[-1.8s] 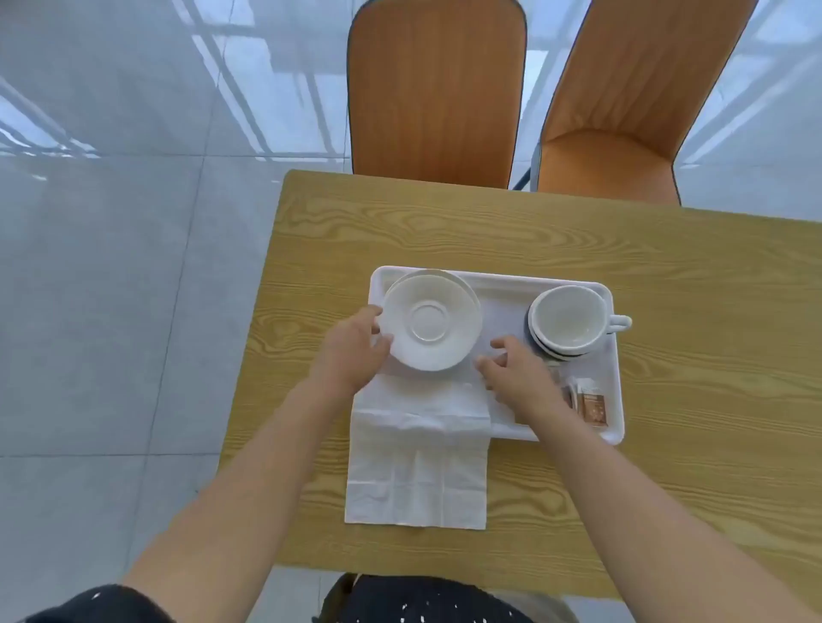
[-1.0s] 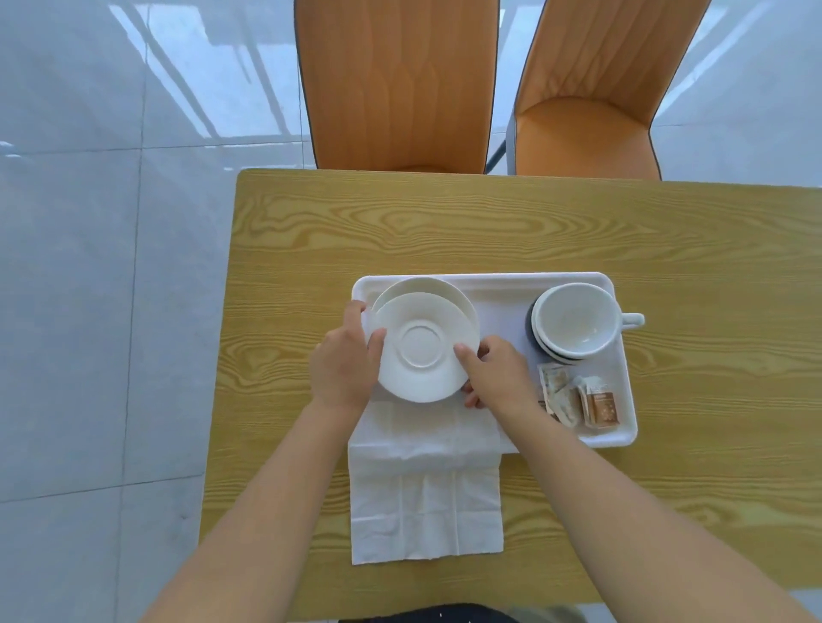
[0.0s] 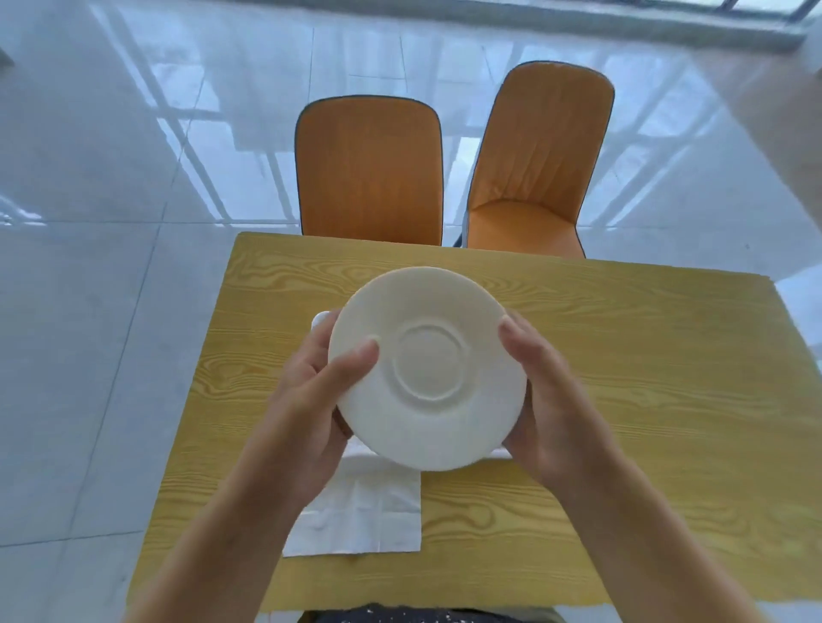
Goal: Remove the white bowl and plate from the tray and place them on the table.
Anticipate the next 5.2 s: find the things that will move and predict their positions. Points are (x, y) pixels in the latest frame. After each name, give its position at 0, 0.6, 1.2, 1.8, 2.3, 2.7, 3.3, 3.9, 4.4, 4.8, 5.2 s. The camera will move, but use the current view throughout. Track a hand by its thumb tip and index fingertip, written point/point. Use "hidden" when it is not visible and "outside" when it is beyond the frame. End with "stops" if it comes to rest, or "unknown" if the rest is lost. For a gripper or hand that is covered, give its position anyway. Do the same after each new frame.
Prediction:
small white saucer: (428, 367) (703, 438) (697, 379) (623, 350) (583, 360) stops
left hand: (377, 347)/(387, 312) (670, 416)/(652, 381) (639, 383)/(644, 369) (589, 352)/(598, 354) (555, 361)/(553, 368) (551, 361)/(544, 370) (554, 359)/(545, 376) (582, 380)/(558, 360) (493, 426)/(489, 402) (357, 401)/(351, 378) (330, 351)/(321, 333)
right hand: (492, 322)/(455, 309) (752, 413)/(709, 364) (742, 378)/(720, 351) (645, 351)/(641, 355) (600, 358)/(611, 371) (594, 359)/(606, 376) (592, 358)/(608, 375) (621, 376)/(634, 377) (515, 431)/(520, 408) (407, 411)/(424, 374) (397, 363)/(423, 344)

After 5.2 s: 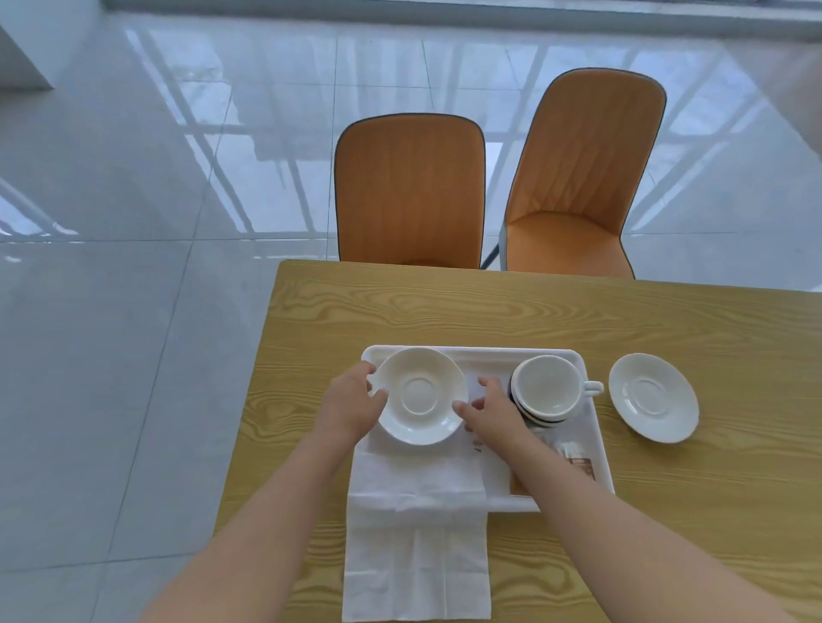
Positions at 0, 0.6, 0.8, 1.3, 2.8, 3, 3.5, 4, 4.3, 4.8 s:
deep white saucer bowl: (419, 396) (420, 397) (415, 392) (431, 433) outside outside (776, 499) (695, 443) (679, 411) (681, 407)
left hand: (383, 390)/(371, 368) (386, 377)/(375, 386) (378, 371)/(370, 387) (387, 394)/(402, 394) (742, 537)/(737, 489) (776, 545)/(754, 487) (715, 490)/(716, 459) (642, 437)/(647, 427) (630, 407)/(624, 403) (632, 406)/(627, 402)
right hand: (454, 402)/(478, 378) (455, 403)/(458, 403) (455, 399)/(456, 397) (476, 415)/(477, 417) outside/(811, 505) outside (775, 477)/(786, 473) (719, 434)/(715, 448) (699, 402)/(706, 416) (699, 400)/(711, 416)

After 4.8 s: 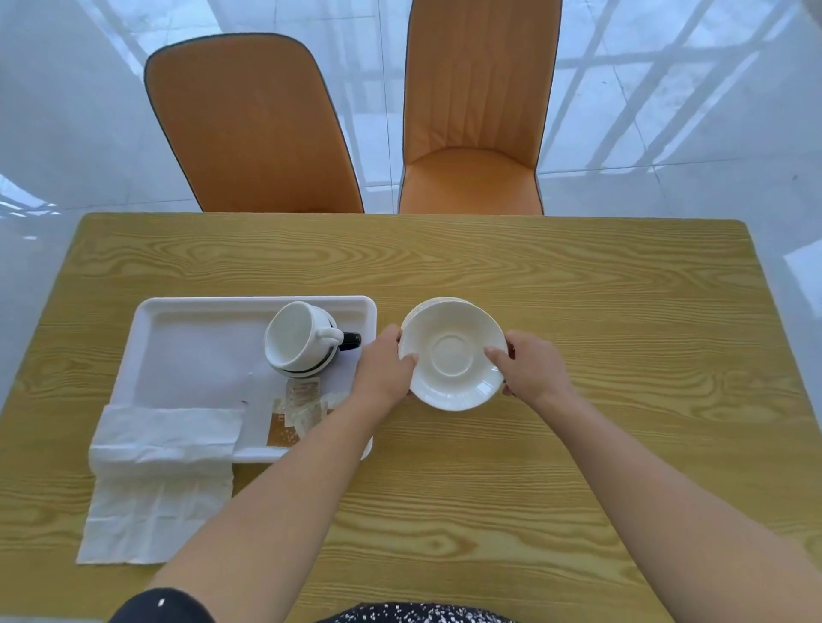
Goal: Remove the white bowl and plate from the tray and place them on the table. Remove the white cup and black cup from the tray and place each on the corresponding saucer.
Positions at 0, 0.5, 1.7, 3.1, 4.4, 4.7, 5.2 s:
deep white saucer bowl: (452, 356) (449, 438) (447, 435) (448, 447) stops
white cup: (298, 335) (298, 335) (298, 335) (298, 335) (303, 335) (289, 325) (258, 364)
left hand: (412, 355)/(407, 351) (409, 432)/(404, 426) (406, 430)/(400, 426) (275, 394)/(281, 391) (288, 345)/(283, 341) (266, 326)/(249, 308) (228, 368)/(241, 319)
right hand: (489, 348)/(499, 365) (487, 431)/(493, 447) (484, 423)/(492, 437) (370, 382)/(389, 379) (317, 332)/(320, 315) (306, 326)/(293, 308) (287, 358)/(274, 349)

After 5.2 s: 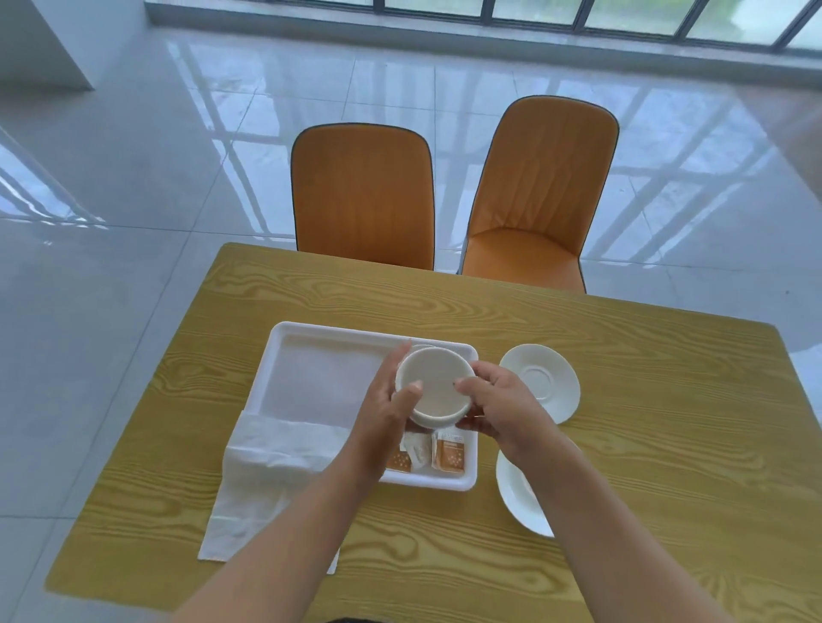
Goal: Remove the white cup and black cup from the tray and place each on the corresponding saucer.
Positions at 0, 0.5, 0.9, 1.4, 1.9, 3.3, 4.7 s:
white cup: (435, 384) (426, 428) (462, 430) (601, 463) (633, 455) (561, 385) (547, 372)
left hand: (423, 384)/(422, 346) (409, 415)/(428, 402) (440, 390)/(470, 410) (595, 433)/(594, 438) (647, 447)/(601, 436) (545, 401)/(551, 369) (521, 378)/(515, 356)
right hand: (455, 382)/(443, 374) (446, 407)/(433, 413) (485, 407)/(464, 419) (616, 426)/(590, 442) (648, 427)/(620, 435) (574, 389)/(560, 371) (567, 385)/(562, 360)

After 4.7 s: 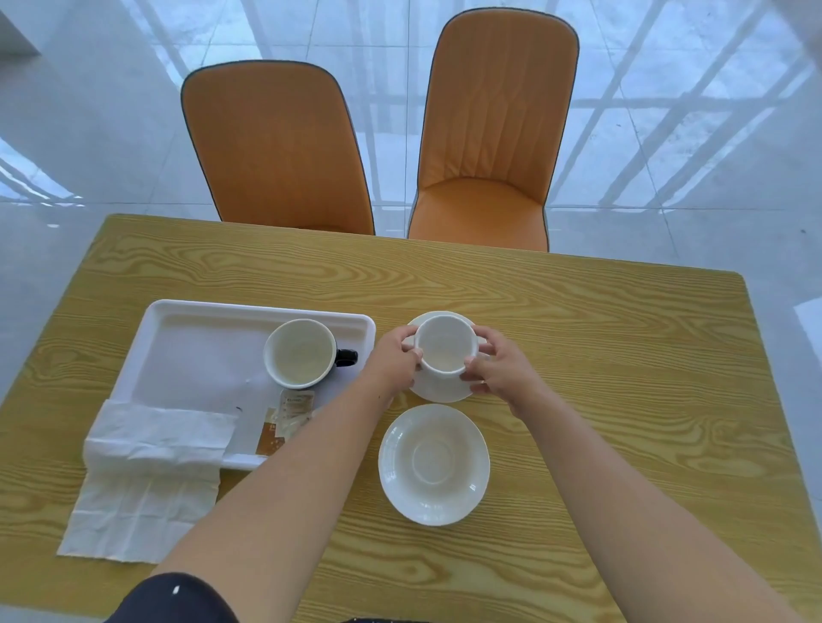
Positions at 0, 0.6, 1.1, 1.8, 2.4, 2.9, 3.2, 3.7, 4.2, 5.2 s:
black cup with white interior: (302, 353) (302, 353) (302, 353) (314, 356) (294, 343) (266, 385) (264, 423) (300, 473) (390, 482) (435, 455)
left hand: (416, 352)/(417, 327) (348, 361)/(360, 348) (266, 351)/(272, 337) (285, 359)/(294, 337) (259, 339)/(278, 318) (224, 381)/(250, 360) (228, 410)/(269, 390) (257, 455)/(304, 439) (360, 456)/(385, 466) (406, 453)/(420, 451)
right hand: (465, 358)/(462, 330) (458, 371)/(466, 343) (345, 359)/(356, 344) (334, 348)/(337, 334) (326, 335)/(316, 333) (299, 371)/(286, 380) (302, 408)/(279, 406) (342, 458)/(319, 461) (428, 466)/(404, 468) (466, 445)/(454, 432)

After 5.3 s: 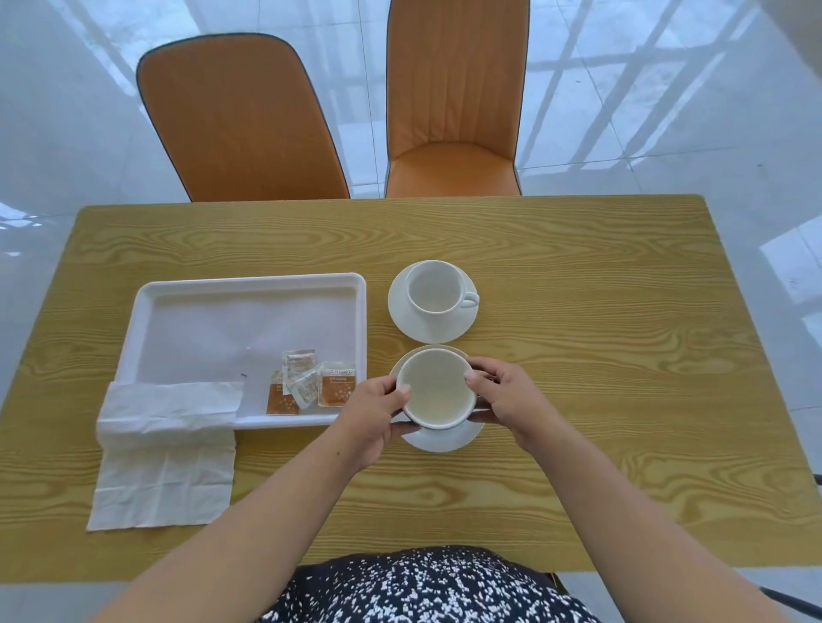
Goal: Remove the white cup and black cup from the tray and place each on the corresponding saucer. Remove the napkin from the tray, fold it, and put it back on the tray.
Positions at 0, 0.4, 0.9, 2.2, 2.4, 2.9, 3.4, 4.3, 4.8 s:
white paper napkin: (168, 452) (168, 452) (168, 452) (168, 452) (168, 452) (170, 453) (97, 462) (129, 522) (165, 510)
left hand: (408, 389)/(421, 385) (408, 392)/(419, 383) (410, 387)/(418, 373) (110, 472)/(117, 464) (59, 473)/(68, 463) (114, 432)/(112, 448) (21, 434)/(42, 441) (74, 529)/(93, 475) (97, 519)/(110, 483)
right hand: (463, 373)/(450, 361) (466, 383)/(453, 368) (468, 382)/(458, 365) (251, 473)/(254, 468) (225, 465)/(230, 458) (229, 424)/(233, 450) (152, 439)/(167, 443) (170, 479)/(164, 475) (208, 484)/(211, 484)

